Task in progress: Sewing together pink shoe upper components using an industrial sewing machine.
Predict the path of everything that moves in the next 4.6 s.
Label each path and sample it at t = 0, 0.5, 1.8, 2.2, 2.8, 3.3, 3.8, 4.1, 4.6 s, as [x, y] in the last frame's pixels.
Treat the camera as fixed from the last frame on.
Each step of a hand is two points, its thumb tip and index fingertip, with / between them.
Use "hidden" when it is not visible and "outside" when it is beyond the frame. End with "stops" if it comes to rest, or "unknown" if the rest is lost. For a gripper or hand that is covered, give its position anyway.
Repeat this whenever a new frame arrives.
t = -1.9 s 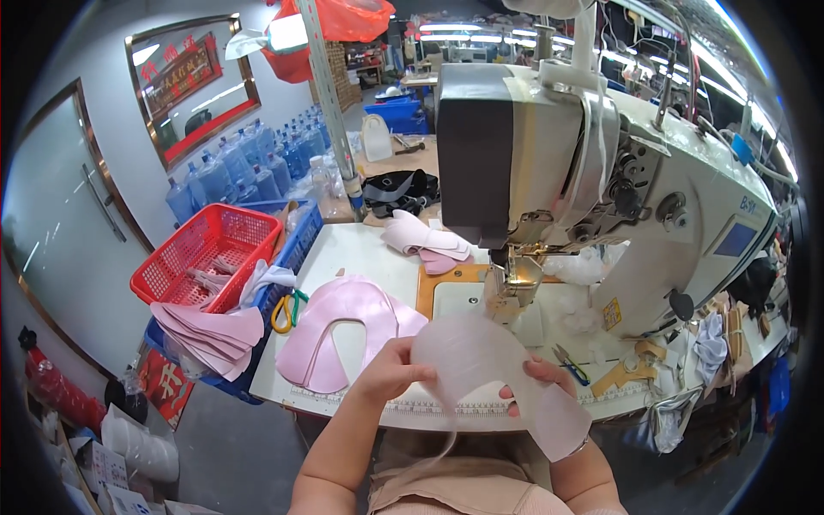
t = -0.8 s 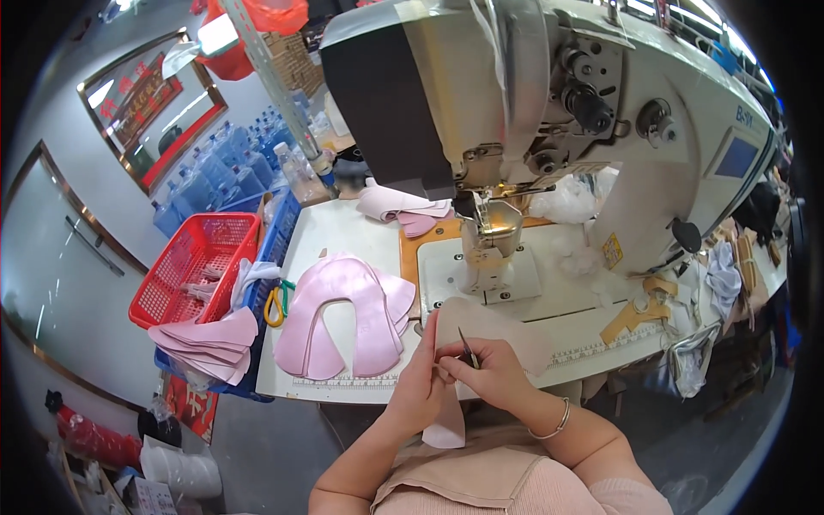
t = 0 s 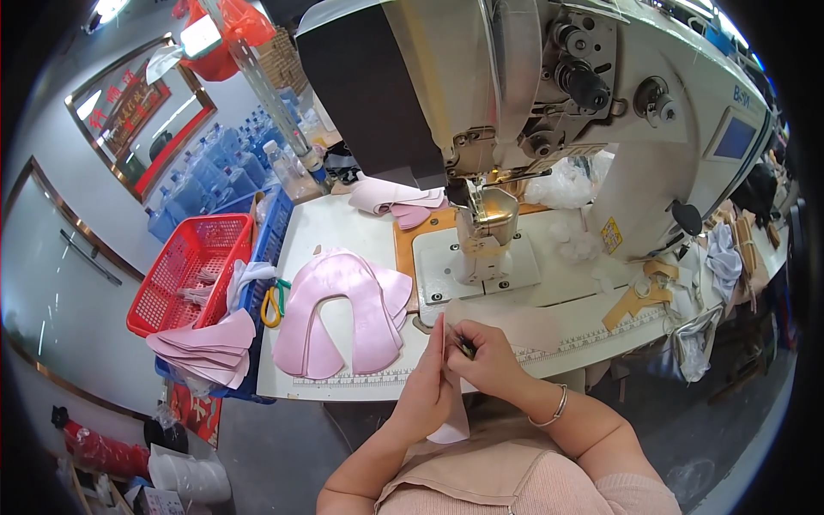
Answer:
pink U-shaped shoe upper piece: [489, 322] [484, 319] [480, 320] [485, 319] [462, 326] [442, 340] [479, 337] [500, 390] [406, 412]
blue and yellow thread snips: [463, 344] [458, 349] [457, 349] [453, 348] [458, 350] [462, 355] [532, 325] [534, 341] [664, 403]
translucent backing film: hidden hidden hidden hidden [487, 343] [479, 345] [486, 329] [489, 353] [620, 433]
left hand: [444, 374]/[437, 317] [440, 368]/[425, 317] [438, 379]/[431, 324] [437, 376]/[432, 327] [412, 342]/[414, 338] [393, 339]/[401, 331] [434, 364]/[452, 357] [447, 374]/[464, 368] [360, 398]/[377, 391]
right hand: [448, 352]/[451, 350] [447, 359]/[453, 358] [444, 356]/[446, 358] [441, 355]/[447, 347] [438, 352]/[443, 351] [448, 358]/[456, 358] [499, 341]/[505, 347] [507, 352]/[514, 360] [659, 411]/[662, 412]

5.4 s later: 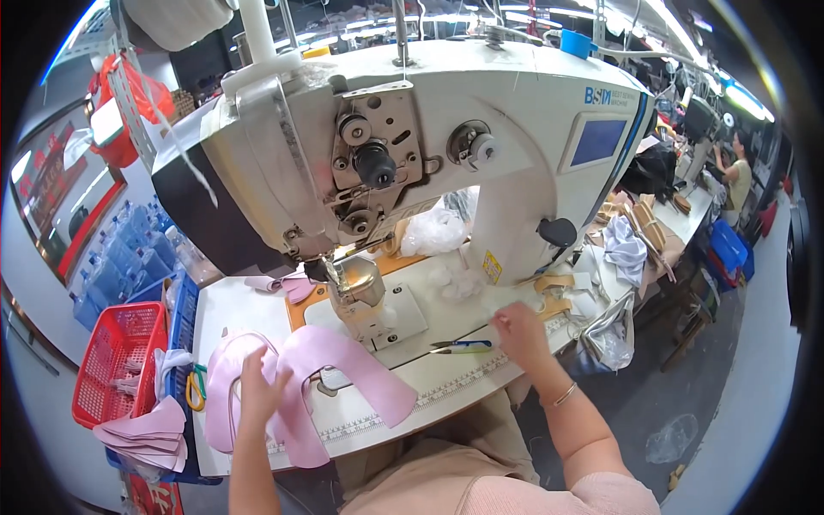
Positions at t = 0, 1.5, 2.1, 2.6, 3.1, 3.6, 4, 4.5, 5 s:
pink U-shaped shoe upper piece: [330, 350] [310, 354] [297, 352] [307, 375] [316, 378] [322, 373] [336, 339] [345, 328] [346, 328]
left hand: [287, 373]/[262, 348] [297, 409]/[260, 393] [278, 356]/[280, 345] [339, 402]/[324, 381] [347, 404]/[331, 386] [344, 402]/[331, 384] [314, 320]/[305, 305] [331, 293]/[329, 277] [331, 292]/[332, 278]
right hand: [491, 326]/[498, 320] [458, 287]/[458, 285] [442, 298]/[438, 294] [373, 405]/[351, 392] [359, 400]/[360, 391] [359, 397]/[358, 393] [383, 346]/[372, 348] [379, 317]/[364, 304] [377, 317]/[360, 309]

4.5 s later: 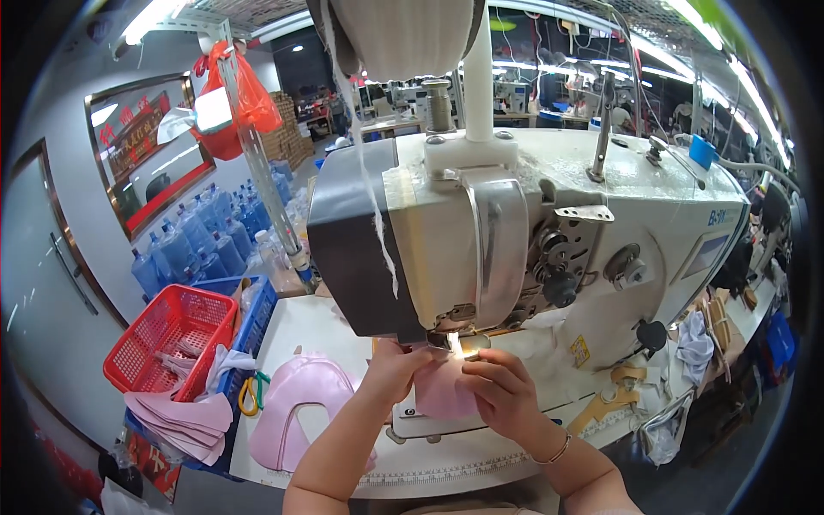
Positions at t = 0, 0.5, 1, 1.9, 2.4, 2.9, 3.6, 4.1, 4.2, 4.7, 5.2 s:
pink U-shaped shoe upper piece: [444, 389] [444, 388] [458, 376] [467, 367] [467, 353] [462, 347] [446, 364] [446, 402] [447, 405] [447, 414] [451, 411]
left hand: [437, 352]/[438, 335] [437, 350]/[439, 335] [434, 343]/[438, 338] [440, 351]/[441, 346] [438, 345]/[440, 338] [436, 343]/[443, 346] [434, 335]/[443, 332] [437, 356]/[447, 358] [439, 357]/[448, 363] [436, 349]/[443, 351] [429, 347]/[432, 349]
right hand: [478, 385]/[473, 373] [477, 385]/[467, 376] [494, 372]/[481, 362] [741, 237]/[740, 224] [742, 248]/[727, 235] [735, 253]/[722, 242] [489, 377]/[483, 354] [492, 374]/[491, 354] [489, 381]/[492, 366] [470, 394]/[466, 398] [477, 386]/[474, 393]

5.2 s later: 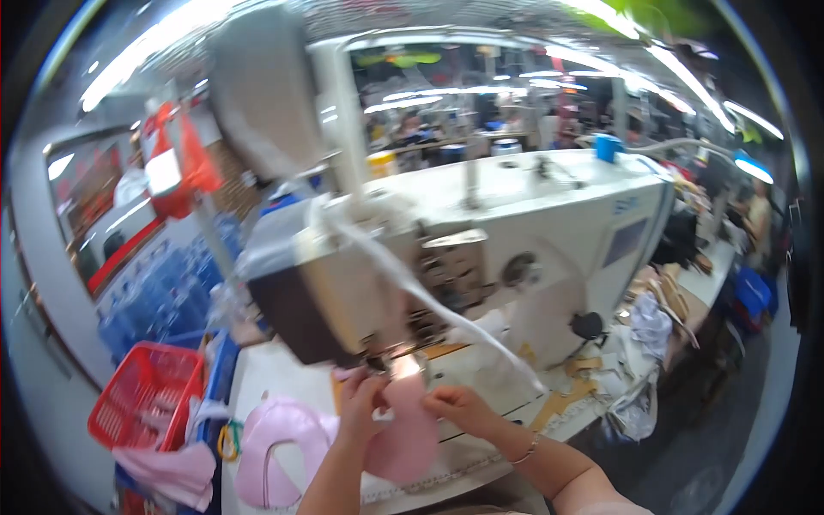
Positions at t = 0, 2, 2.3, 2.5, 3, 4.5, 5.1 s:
pink U-shaped shoe upper piece: [407, 431] [391, 421] [398, 414] [396, 417] stops
left hand: [375, 377]/[378, 378] [332, 365]/[351, 352] [340, 361]/[357, 348] [339, 361]/[355, 348] [343, 360]/[357, 349] [344, 355]/[364, 344] [338, 360]/[355, 349]

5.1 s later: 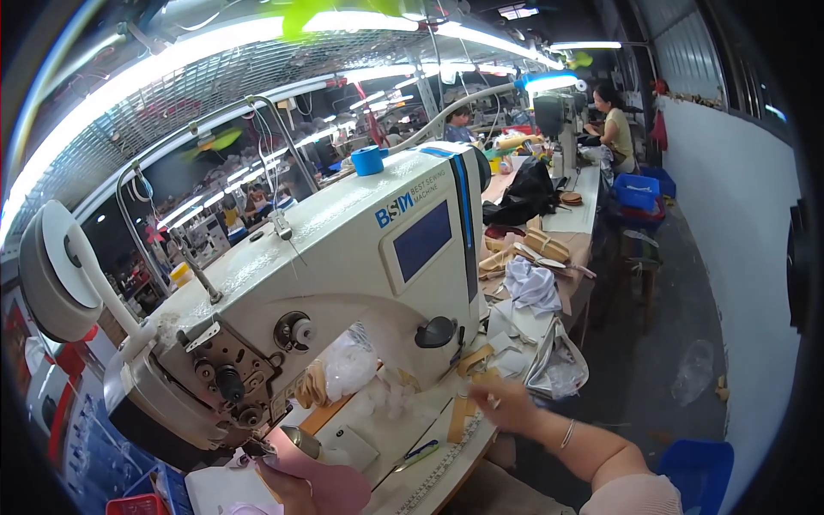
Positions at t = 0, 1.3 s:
right hand: [476, 395]/[474, 385] [444, 470]/[443, 468]

